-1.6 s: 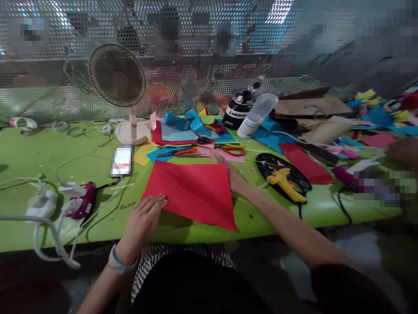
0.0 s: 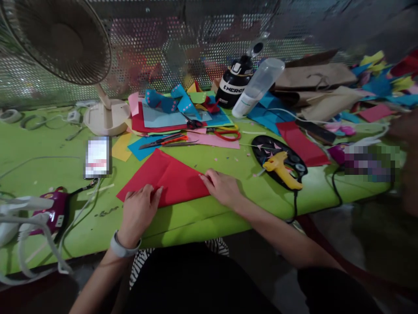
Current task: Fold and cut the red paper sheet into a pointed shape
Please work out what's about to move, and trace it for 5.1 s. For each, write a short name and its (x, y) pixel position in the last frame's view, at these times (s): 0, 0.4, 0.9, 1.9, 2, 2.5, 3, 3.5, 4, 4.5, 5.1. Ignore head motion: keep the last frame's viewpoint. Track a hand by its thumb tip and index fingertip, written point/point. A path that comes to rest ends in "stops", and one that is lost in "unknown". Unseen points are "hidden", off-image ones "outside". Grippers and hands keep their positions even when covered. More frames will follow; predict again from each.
left hand: (161, 189)/(152, 196) (158, 191)/(152, 197) (159, 189)/(154, 183) (180, 201)/(183, 184) (180, 201)/(183, 184) (179, 200)/(183, 184) (180, 203)/(183, 185) (182, 207)/(182, 186) (190, 225)/(191, 192) (174, 240)/(175, 203) (154, 257)/(152, 213)
right hand: (202, 176)/(206, 180) (203, 176)/(208, 181) (204, 176)/(208, 177) (189, 215)/(191, 186) (189, 217)/(191, 187) (192, 214)/(197, 186) (191, 215)/(197, 188) (192, 216)/(196, 189) (196, 224)/(200, 191) (193, 221)/(200, 186) (218, 218)/(221, 187)

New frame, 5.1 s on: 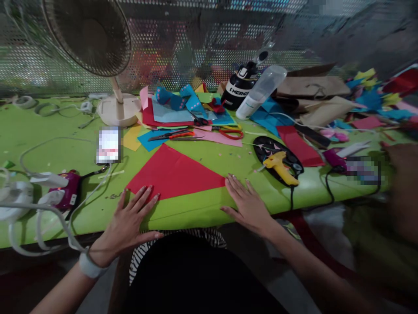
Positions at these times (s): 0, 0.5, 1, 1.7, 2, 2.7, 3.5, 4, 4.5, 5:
red paper sheet: (174, 174) (175, 175) (175, 165) (233, 174) (206, 146) (188, 150) (189, 156) (191, 163) stops
left hand: (161, 236)/(160, 196) (162, 217)/(158, 187) (178, 195)/(180, 192) (202, 217)/(209, 168) (197, 166)/(200, 165) (165, 139)/(164, 138) (159, 154)/(159, 153) (155, 159)/(156, 158) (157, 158)/(157, 156) (162, 161)/(162, 159)
right hand: (220, 207)/(225, 178) (221, 194)/(217, 182) (215, 194)/(208, 188) (196, 204)/(192, 205) (191, 196)/(187, 197) (203, 149)/(201, 147) (206, 148)/(203, 145) (206, 152)/(203, 149) stops

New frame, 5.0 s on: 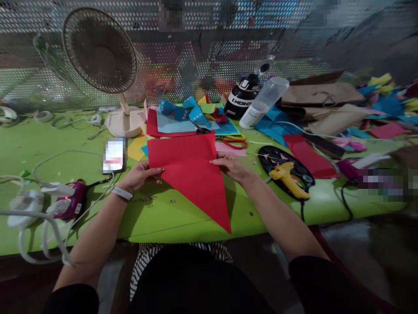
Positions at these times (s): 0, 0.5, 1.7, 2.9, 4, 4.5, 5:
red paper sheet: (192, 171) (192, 173) (196, 186) (198, 193) (197, 199) (199, 185) (195, 180)
left hand: (163, 172)/(165, 170) (162, 170)/(163, 169) (160, 173)/(165, 168) (163, 217)/(179, 207) (166, 215)/(180, 207) (170, 203)/(163, 213) (170, 189)/(163, 195)
right hand: (210, 164)/(206, 158) (209, 164)/(206, 160) (210, 165)/(208, 165) (227, 209)/(210, 200) (190, 199)/(181, 177) (222, 193)/(195, 183) (206, 175)/(208, 179)

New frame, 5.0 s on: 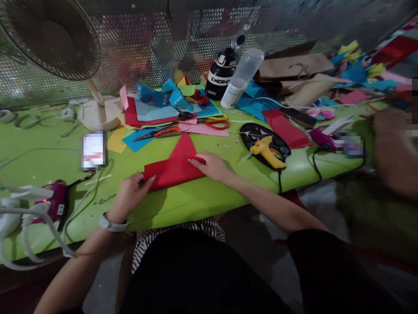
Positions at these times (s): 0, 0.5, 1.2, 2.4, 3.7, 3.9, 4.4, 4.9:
left hand: (154, 178)/(148, 185) (190, 203)/(180, 175) (191, 205)/(181, 175) (194, 210)/(187, 183) (196, 216)/(185, 187) (191, 212)/(171, 186) (184, 210)/(161, 187) (175, 209)/(161, 188)
right hand: (188, 160)/(193, 164) (186, 160)/(192, 161) (203, 150)/(200, 147) (187, 201)/(183, 181) (187, 201)/(183, 181) (187, 201)/(184, 180) (199, 193)/(199, 173) (164, 213)/(162, 184)

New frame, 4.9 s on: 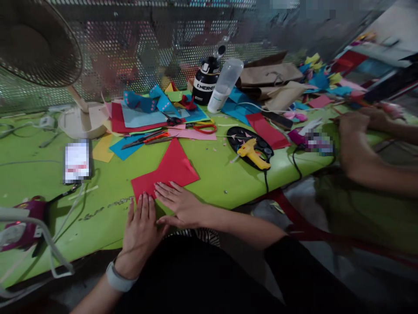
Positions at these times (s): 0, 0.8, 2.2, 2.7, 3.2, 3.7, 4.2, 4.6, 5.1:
red paper sheet: (168, 172) (160, 175) (160, 170) (160, 172) (156, 171) (157, 171) stops
red-orange utility knife: (148, 140) (148, 140) (148, 140) (143, 141) (147, 136) (194, 156) (200, 169) stops
left hand: (168, 218)/(152, 197) (165, 217)/(147, 193) (180, 206)/(172, 181) (180, 207)/(173, 183) (177, 203)/(169, 181) unknown
right hand: (156, 224)/(153, 193) (181, 203)/(186, 178) (189, 126)/(188, 129) (153, 144)/(147, 134) (156, 138)/(154, 133) (205, 158)/(196, 153) (208, 170)/(198, 166) (208, 172)/(197, 167) (207, 174)/(198, 169)

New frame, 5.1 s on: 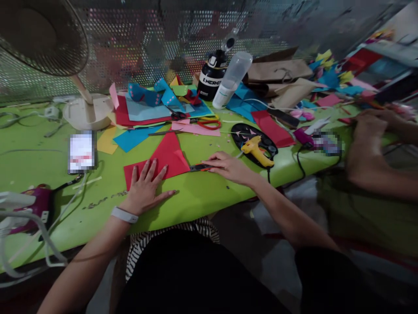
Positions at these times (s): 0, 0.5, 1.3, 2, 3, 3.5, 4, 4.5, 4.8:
red-orange utility knife: (202, 167) (201, 171) (193, 175) (194, 174) (182, 181) (179, 184) (172, 184) (171, 185) (168, 187)
left hand: (173, 192)/(168, 166) (174, 193)/(167, 167) (176, 193)/(168, 167) (149, 180)/(156, 169) (148, 180)/(155, 169) (143, 179)/(155, 166) (142, 179)/(155, 166) (141, 180)/(149, 174) (141, 180)/(149, 174)
right hand: (210, 169)/(201, 164) (208, 173)/(197, 168) (201, 177)/(190, 172) (203, 176)/(192, 171) (193, 184)/(183, 178) (188, 186)/(177, 181) (183, 187)/(173, 181) (180, 188)/(169, 182) (180, 189)/(169, 184)

